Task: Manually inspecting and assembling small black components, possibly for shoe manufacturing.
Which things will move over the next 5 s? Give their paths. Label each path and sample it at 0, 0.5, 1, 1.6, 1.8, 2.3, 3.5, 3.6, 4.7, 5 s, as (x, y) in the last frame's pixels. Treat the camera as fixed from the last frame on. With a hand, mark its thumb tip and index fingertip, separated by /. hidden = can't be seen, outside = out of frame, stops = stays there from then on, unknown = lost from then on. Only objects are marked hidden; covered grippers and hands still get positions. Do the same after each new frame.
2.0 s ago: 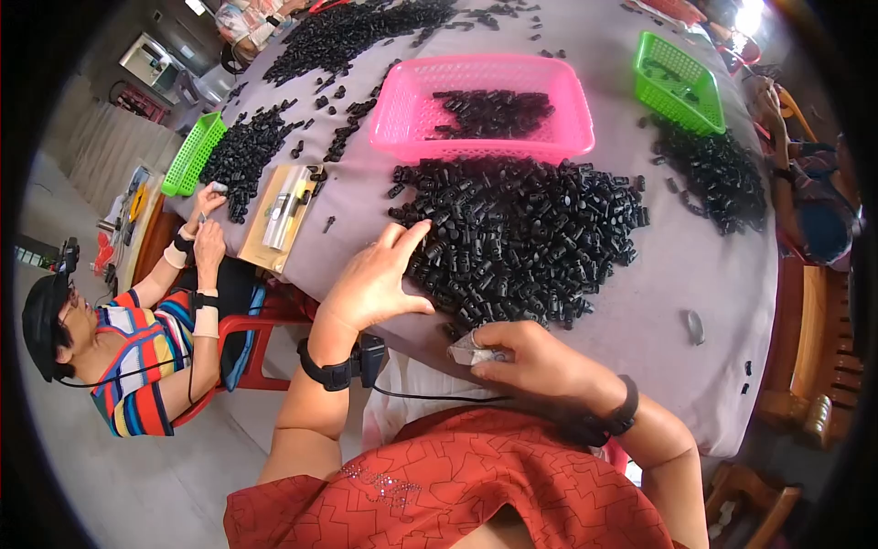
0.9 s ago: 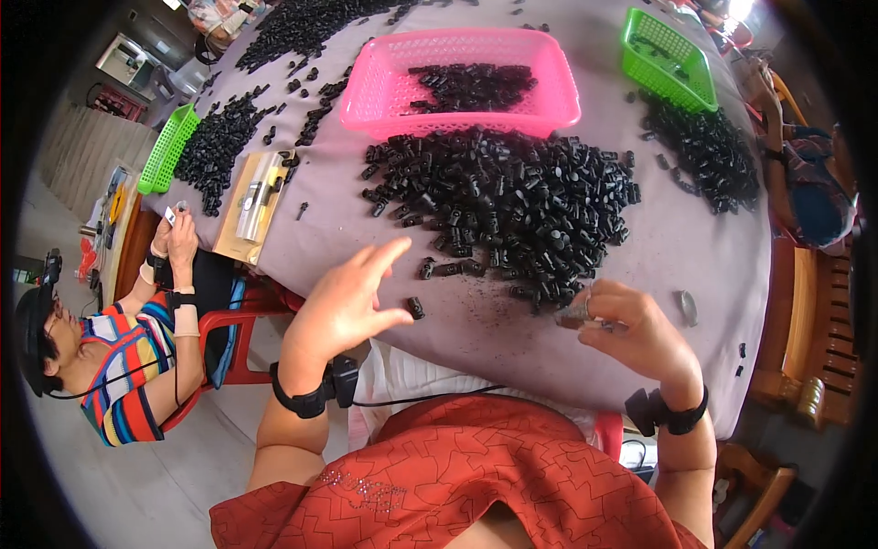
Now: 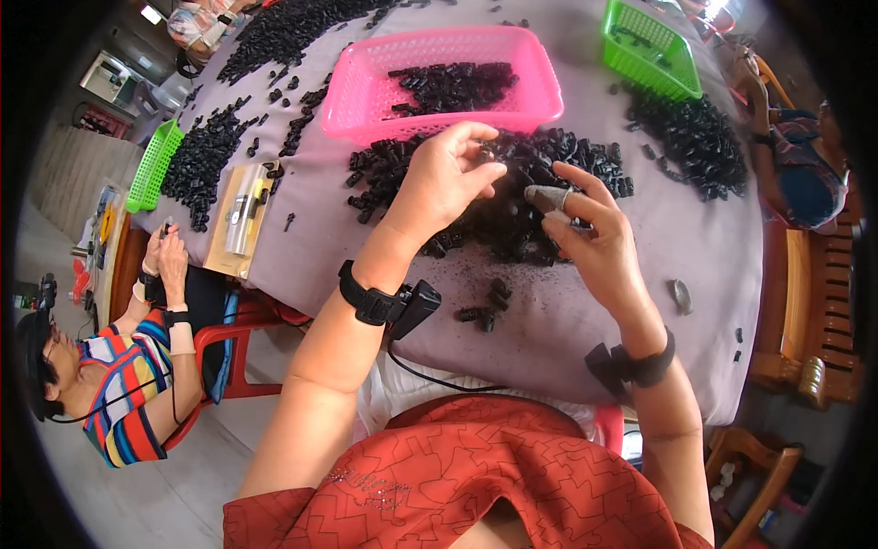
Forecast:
small metal trimming blade: (557, 218) (482, 327) (551, 200) (538, 225) (535, 231) (529, 235) (513, 132) (516, 138) (521, 209) (519, 210)
small black plastic part: (490, 151) (484, 161) (503, 159) (523, 200) (522, 205) (518, 217) (496, 176) (492, 178) (505, 191) (506, 192)
left hand: (501, 169)/(496, 144) (490, 170)/(490, 148) (492, 157)/(502, 147) (514, 190)/(526, 174) (515, 196)/(527, 177) (510, 202)/(526, 186) (485, 173)/(499, 166) (483, 171)/(498, 162) (496, 180)/(508, 161) (497, 178)/(511, 164)
right hand: (550, 229)/(542, 205) (485, 342)/(485, 335) (550, 211)/(541, 201) (539, 231)/(536, 189) (535, 237)/(527, 196) (532, 241)/(517, 208) (487, 70)/(474, 79) (498, 82)/(481, 82) (513, 218)/(505, 180) (513, 215)/(502, 179)

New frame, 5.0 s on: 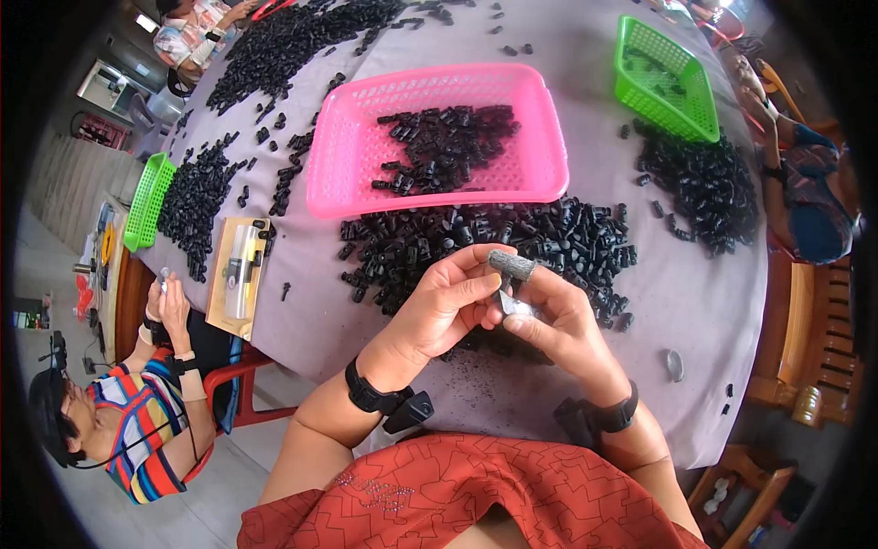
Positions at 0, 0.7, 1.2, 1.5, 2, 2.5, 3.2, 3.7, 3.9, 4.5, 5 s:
small metal trimming blade: (514, 306) (532, 285) (528, 287) (514, 301) (517, 302) (519, 295) (515, 308) (516, 306) (517, 305) (529, 286) (530, 285)
small black plastic part: (502, 283) (479, 269) (490, 269) (495, 275) (499, 280) (500, 288) (496, 285) (496, 292) (497, 290) (441, 175) hidden
left hand: (493, 271)/(509, 247) (468, 257)/(482, 243) (474, 261)/(490, 244) (482, 267)/(492, 238) (489, 273)/(501, 247) (492, 279)/(503, 249) (487, 275)/(503, 241) (489, 279)/(505, 244) (489, 283)/(508, 244) (422, 191)/(426, 163) (467, 241)/(454, 216)
right hand: (508, 316)/(500, 267) (522, 297)/(513, 260) (518, 299)/(511, 259) (506, 313)/(504, 261) (507, 315)/(502, 262) (512, 311)/(500, 272) (509, 325)/(497, 274) (510, 321)/(499, 275) (510, 323)/(498, 276) (520, 295)/(508, 266) (519, 294)/(509, 272)

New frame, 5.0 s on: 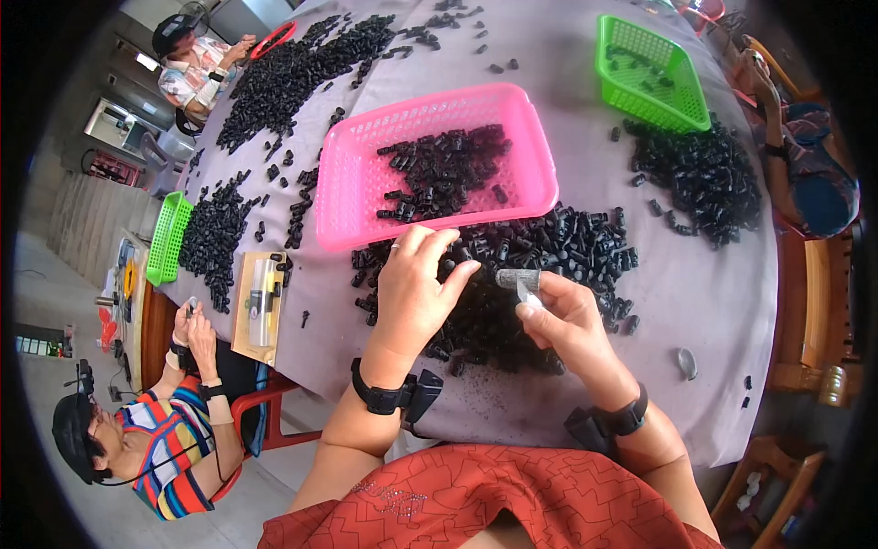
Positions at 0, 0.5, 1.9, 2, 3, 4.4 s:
small black plastic part: (460, 255) (462, 257) (492, 281) (493, 281) (500, 300) (505, 304)
left hand: (467, 261)/(453, 239) (468, 269)/(459, 245) (483, 273)/(491, 244) (484, 274)/(492, 245) (495, 290)/(507, 262) (497, 294)/(516, 267)

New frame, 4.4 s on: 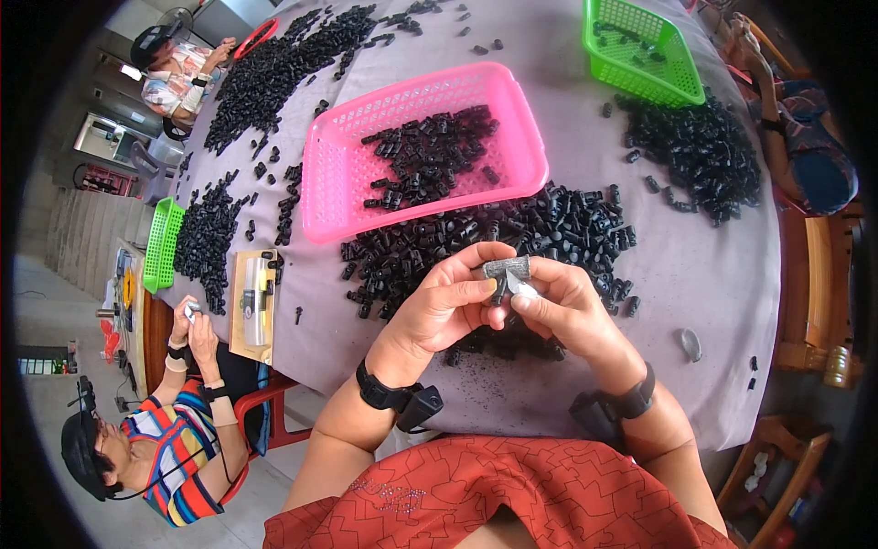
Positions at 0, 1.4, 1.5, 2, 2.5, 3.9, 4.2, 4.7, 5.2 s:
small metal trimming blade: (519, 287) (517, 283) (516, 283) (518, 282) (517, 280) (525, 273) (509, 294) (507, 296) (507, 302)
small black plastic part: (498, 290) (405, 212) (406, 188) hidden hidden hidden hidden hidden hidden
small black plastic part: hidden hidden hidden hidden hidden (512, 296) (485, 267) (490, 279) (491, 278)
left hand: (489, 279)/(508, 250) (393, 222)/(398, 197) (391, 219)/(395, 187) (433, 246)/(439, 225) (434, 264)/(437, 239) (505, 298)/(513, 286) (480, 264)/(487, 260) (482, 268)/(497, 267) (480, 266)/(495, 266)
right hand: (515, 300)/(495, 273) (508, 291)/(493, 270) (508, 291)/(493, 271) (509, 291)/(499, 280) (509, 291)/(504, 287) (518, 284)/(504, 258) (504, 308)/(497, 254) (502, 313)/(490, 254) (503, 322)/(490, 256)

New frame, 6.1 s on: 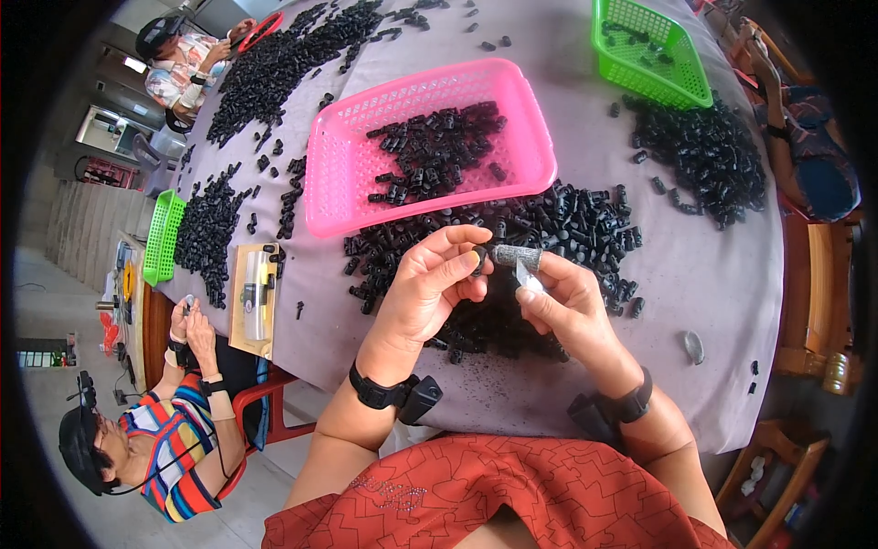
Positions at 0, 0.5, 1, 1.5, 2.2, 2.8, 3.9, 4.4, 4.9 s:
small metal trimming blade: (527, 279) (529, 276) (527, 277) (526, 277) (527, 278) (526, 279) (516, 287) (508, 284) (514, 291)
small black plastic part: (479, 259) (476, 261) (472, 261) (387, 204) hidden hidden hidden hidden hidden
left hand: (471, 255)/(481, 243) (469, 254)/(478, 241) (463, 248)/(478, 242) (395, 214)/(385, 196) (421, 217)/(412, 192) (466, 246)/(470, 218) (481, 262)/(486, 246) (492, 274)/(500, 257) (487, 270)/(494, 257)
right hand: (519, 293)/(505, 263) (520, 288)/(510, 267) (519, 289)/(508, 266) (518, 287)/(505, 265) (516, 288)/(510, 281) (515, 289)/(508, 279) (513, 299)/(510, 240) (514, 299)/(500, 251) (515, 303)/(501, 261)

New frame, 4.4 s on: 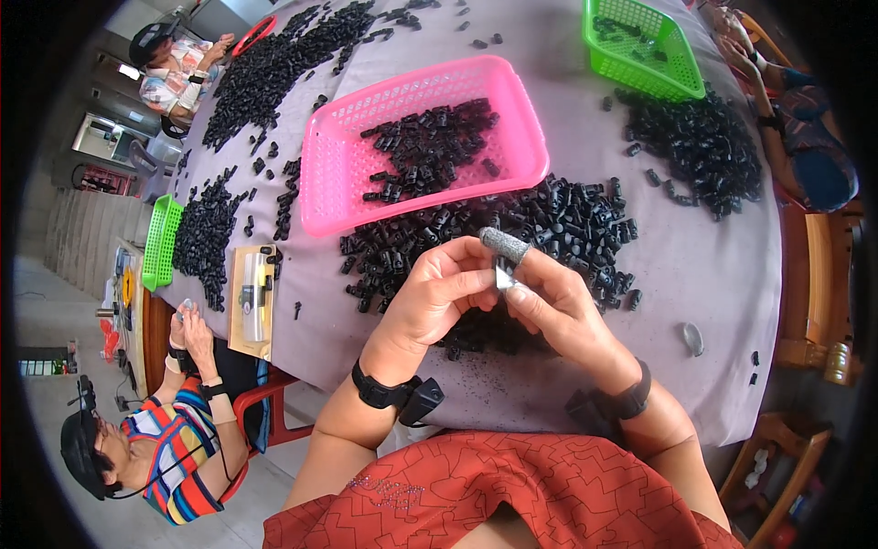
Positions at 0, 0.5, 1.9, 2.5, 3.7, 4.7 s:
small metal trimming blade: (503, 279) (509, 286) (523, 267) (522, 265) (507, 290) (508, 293)
small black plastic part: (495, 274) (492, 269) (469, 254) (474, 253) (490, 277) (490, 277)
left hand: (487, 268)/(496, 252) (482, 265)/(489, 252) (462, 252)/(474, 232) (464, 248)/(482, 228) (483, 265)/(497, 242) (480, 263)/(497, 242)
right hand: (510, 293)/(495, 245) (511, 297)/(497, 255) (520, 277)/(506, 261) (519, 277)/(507, 250) (509, 296)/(493, 260) (507, 302)/(491, 263)

